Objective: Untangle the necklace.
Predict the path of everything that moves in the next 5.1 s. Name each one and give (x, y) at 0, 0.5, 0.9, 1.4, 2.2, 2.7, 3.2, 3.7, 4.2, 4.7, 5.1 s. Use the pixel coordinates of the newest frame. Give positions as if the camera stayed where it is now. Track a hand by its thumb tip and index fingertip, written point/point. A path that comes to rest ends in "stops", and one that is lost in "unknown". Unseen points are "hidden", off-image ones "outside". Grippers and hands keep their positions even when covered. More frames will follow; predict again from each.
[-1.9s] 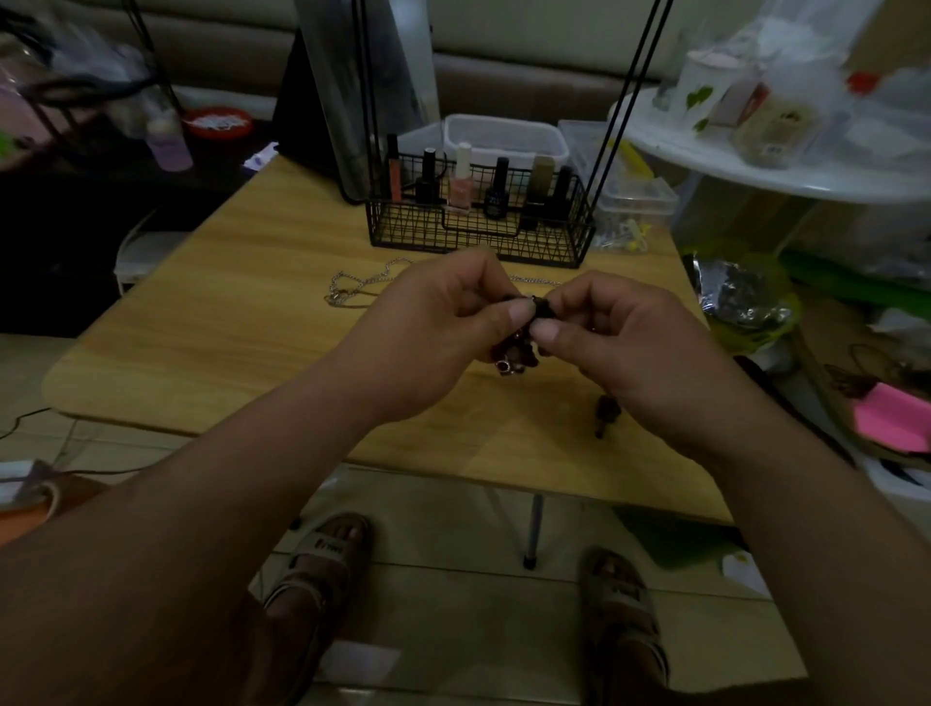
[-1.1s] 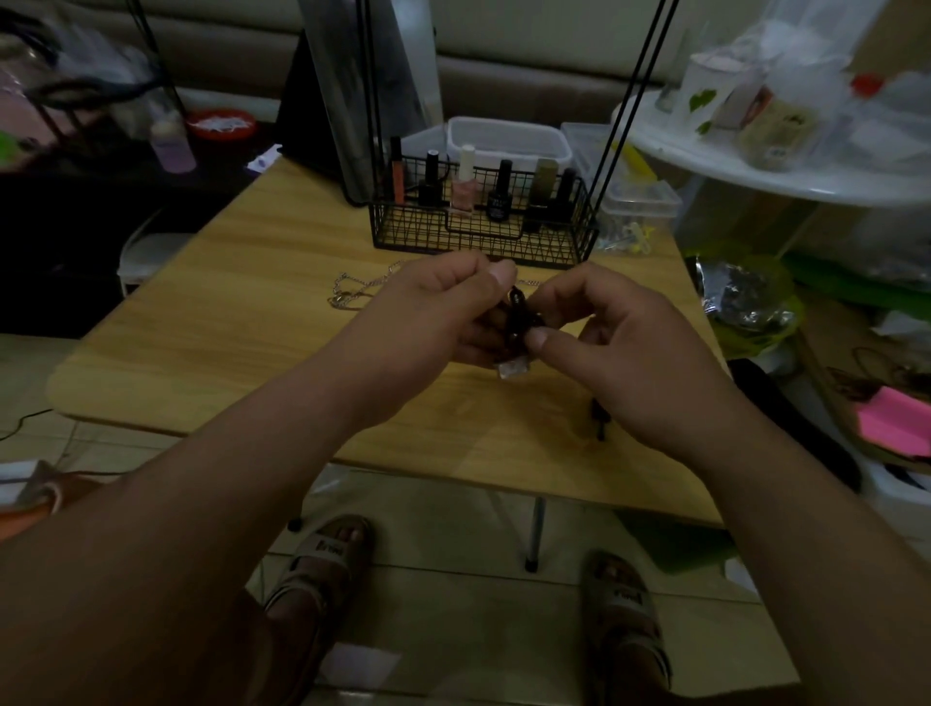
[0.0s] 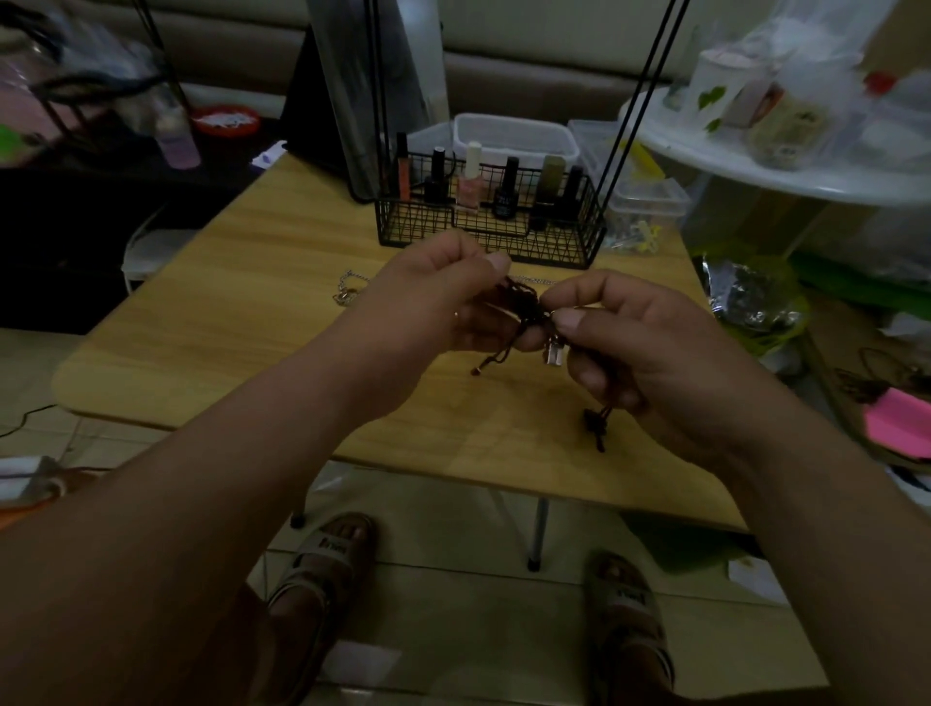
tangled dark cord necklaces with pendants: (528, 310) (571, 277) (553, 287) (568, 291) (568, 303) (568, 301) (581, 300) (585, 308) (594, 331) (571, 322) (563, 341)
left hand: (498, 266)/(486, 286) (532, 301)/(525, 322) (485, 234)/(481, 266) (540, 267)/(534, 275) (541, 287)/(544, 313) (536, 288)/(540, 298) (552, 304)/(565, 287) (562, 320)/(568, 293) (563, 330)/(562, 328) (548, 299)/(550, 312) (547, 318)/(550, 331)
right hand: (564, 319)/(547, 306) (589, 297)/(573, 266) (555, 313)/(554, 291) (585, 292)/(563, 322) (588, 289)/(581, 297) (611, 278)/(601, 289) (616, 273)/(611, 278) (604, 282)/(603, 263) (606, 278)/(619, 261) (596, 307)/(594, 312) (572, 318)/(570, 333)

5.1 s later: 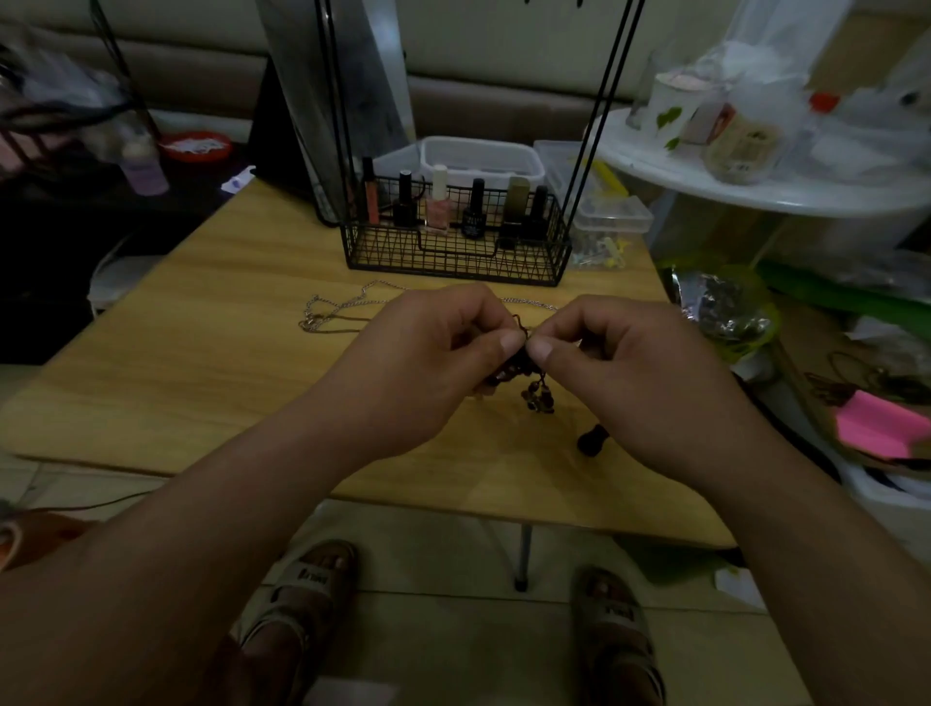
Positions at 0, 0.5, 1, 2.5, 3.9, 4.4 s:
tangled dark cord necklaces with pendants: (524, 364) (531, 341) (525, 350) (522, 363) (526, 347) (507, 365)
left hand: (508, 341)/(511, 353) (500, 334)/(502, 319) (523, 349)/(512, 343) (505, 343)/(508, 351) (491, 330)/(494, 343) (484, 329)/(484, 339)
right hand: (532, 340)/(530, 355) (552, 317)/(544, 334) (535, 320)/(528, 330) (530, 337)/(528, 352) (557, 330)/(543, 346) (526, 346)/(514, 360)

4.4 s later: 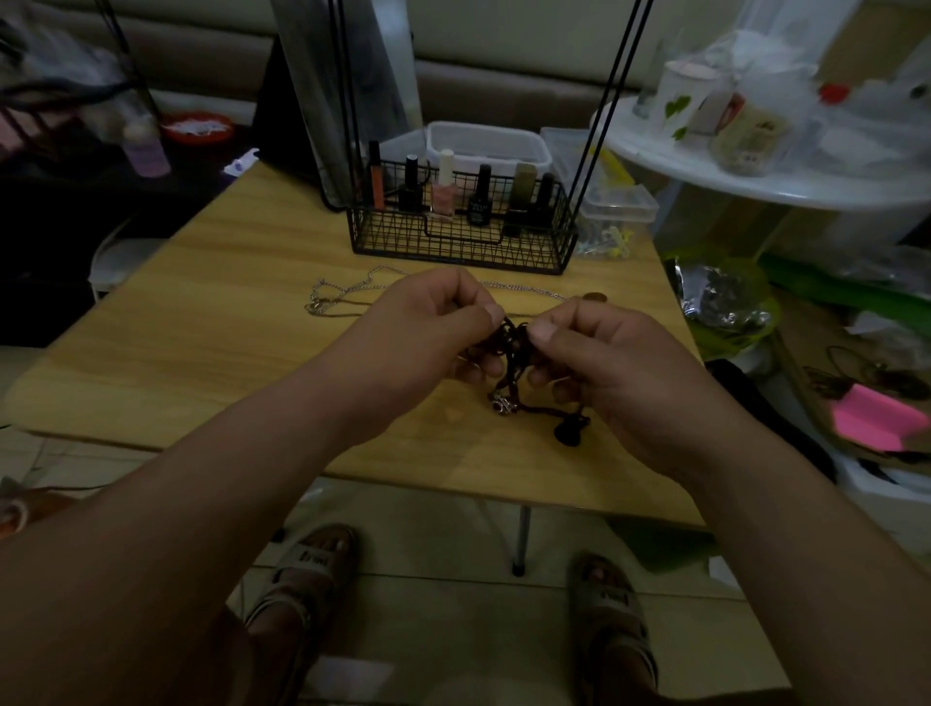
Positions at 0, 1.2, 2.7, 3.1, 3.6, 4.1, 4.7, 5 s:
tangled dark cord necklaces with pendants: (514, 349) (522, 346) (524, 369) (477, 348) (469, 395) (486, 363) (481, 383) (480, 349)
left hand: (492, 314)/(492, 324) (487, 333)/(484, 345) (506, 384)/(494, 378) (455, 290)/(460, 297) (494, 361)/(503, 359) (493, 324)/(497, 351) (495, 339)/(494, 342) (475, 321)/(494, 299)
right hand: (534, 331)/(521, 344) (549, 314)/(534, 312) (567, 308)/(550, 314) (572, 298)/(557, 297) (588, 316)/(575, 299) (520, 373)/(515, 345) (530, 349)/(513, 356) (504, 363)/(487, 357)

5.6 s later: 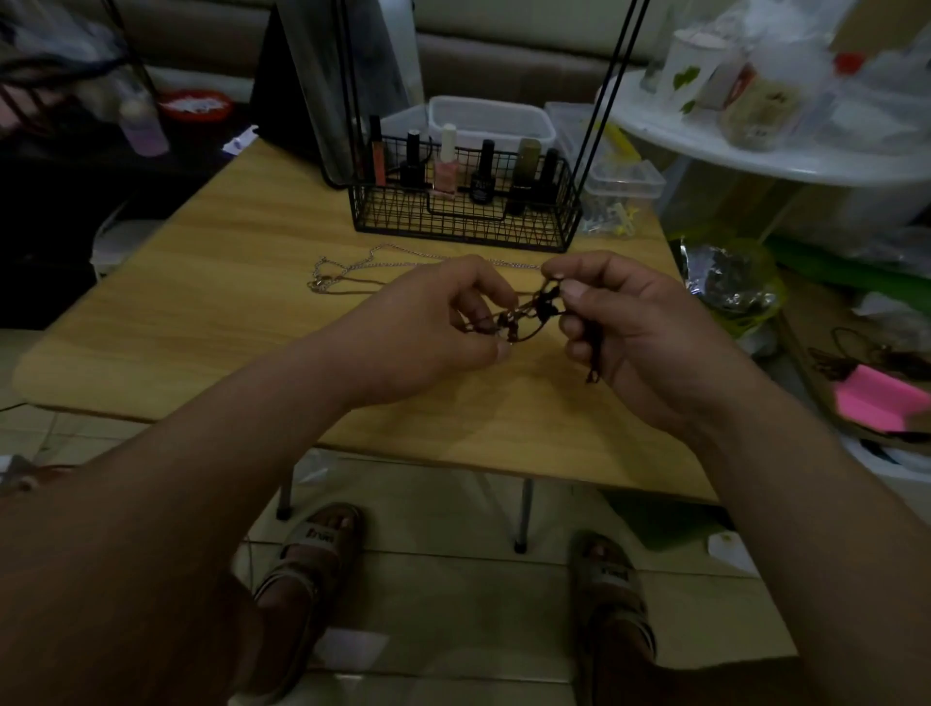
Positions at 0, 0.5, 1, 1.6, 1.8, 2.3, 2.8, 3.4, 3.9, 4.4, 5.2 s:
tangled dark cord necklaces with pendants: (535, 310) (512, 313) (539, 318) (525, 283) (521, 292) (564, 264) (527, 272) (547, 273) (562, 291) (549, 301) (536, 324)
left hand: (508, 349)/(517, 303) (483, 299)/(489, 314) (481, 315)/(509, 303) (512, 317)/(497, 316) (484, 314)/(495, 323) (526, 270)/(523, 301) (467, 218)/(486, 266) (498, 227)/(518, 259) (505, 244)/(521, 266) (515, 308)/(519, 288) (514, 301)/(513, 315)
right hand: (564, 293)/(543, 276) (556, 337)/(541, 310) (558, 301)/(548, 310) (545, 261)/(510, 275) (540, 272)/(508, 289) (596, 249)/(571, 262) (573, 261)/(548, 279) (550, 280)/(554, 289) (587, 295)/(567, 299) (566, 303)/(548, 301) (575, 326)/(559, 316)

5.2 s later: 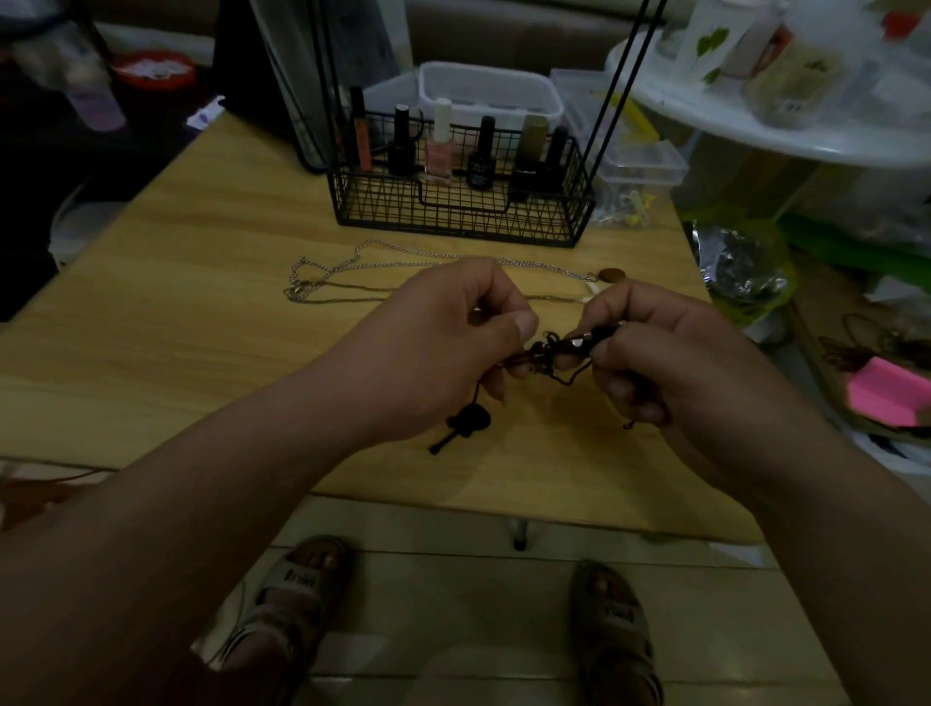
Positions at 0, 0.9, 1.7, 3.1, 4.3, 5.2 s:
tangled dark cord necklaces with pendants: (550, 351) (549, 360) (542, 360) (583, 325) (564, 345) (553, 341)
left hand: (524, 322)/(522, 337) (528, 343)/(528, 348) (518, 358)/(543, 364) (514, 320)/(534, 319) (541, 325)/(576, 357) (554, 370)/(532, 369)
right hand: (596, 356)/(577, 343) (553, 375)/(568, 359) (557, 366)/(551, 347) (641, 260)/(606, 280) (616, 292)/(600, 307) (576, 343)/(569, 346)

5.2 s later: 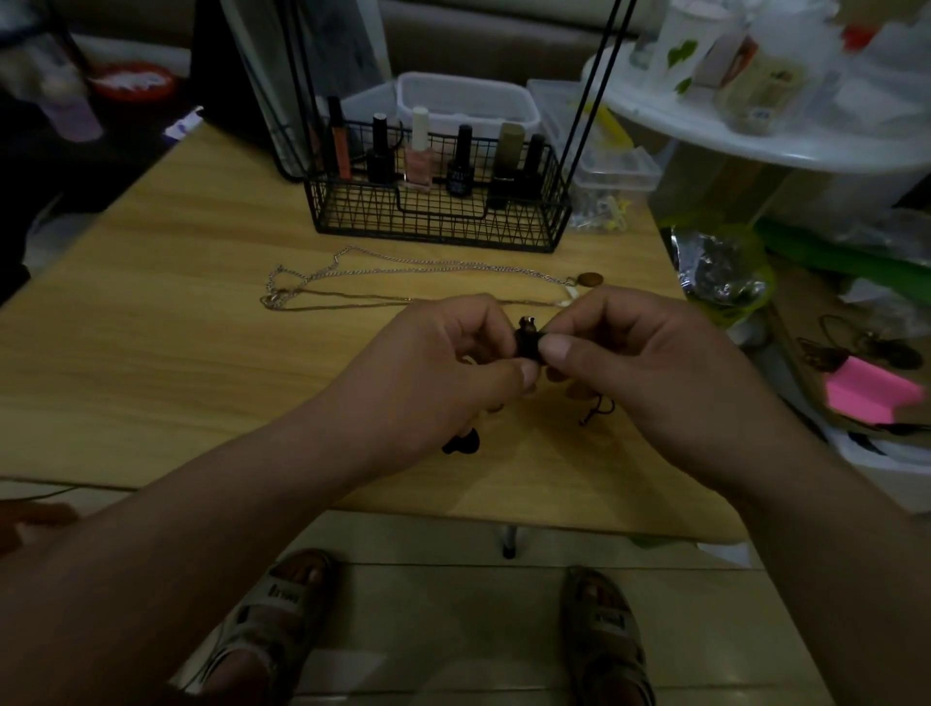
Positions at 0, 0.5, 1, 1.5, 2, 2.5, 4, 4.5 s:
tangled dark cord necklaces with pendants: (528, 344) (538, 351) (532, 366) (520, 352) (525, 334) (548, 357) (520, 355) (520, 367)
left hand: (530, 372)/(508, 373) (516, 341)/(515, 355) (510, 353)/(524, 344) (497, 325)/(491, 333) (487, 313)/(478, 322) (520, 343)/(523, 358) (510, 349)/(509, 351) (519, 349)/(511, 351)
right hand: (550, 345)/(544, 349) (558, 340)/(552, 347) (558, 348)/(558, 332) (553, 353)/(544, 343) (582, 318)/(555, 327) (582, 305)/(563, 315) (544, 352)/(539, 337) (539, 343)/(527, 358)

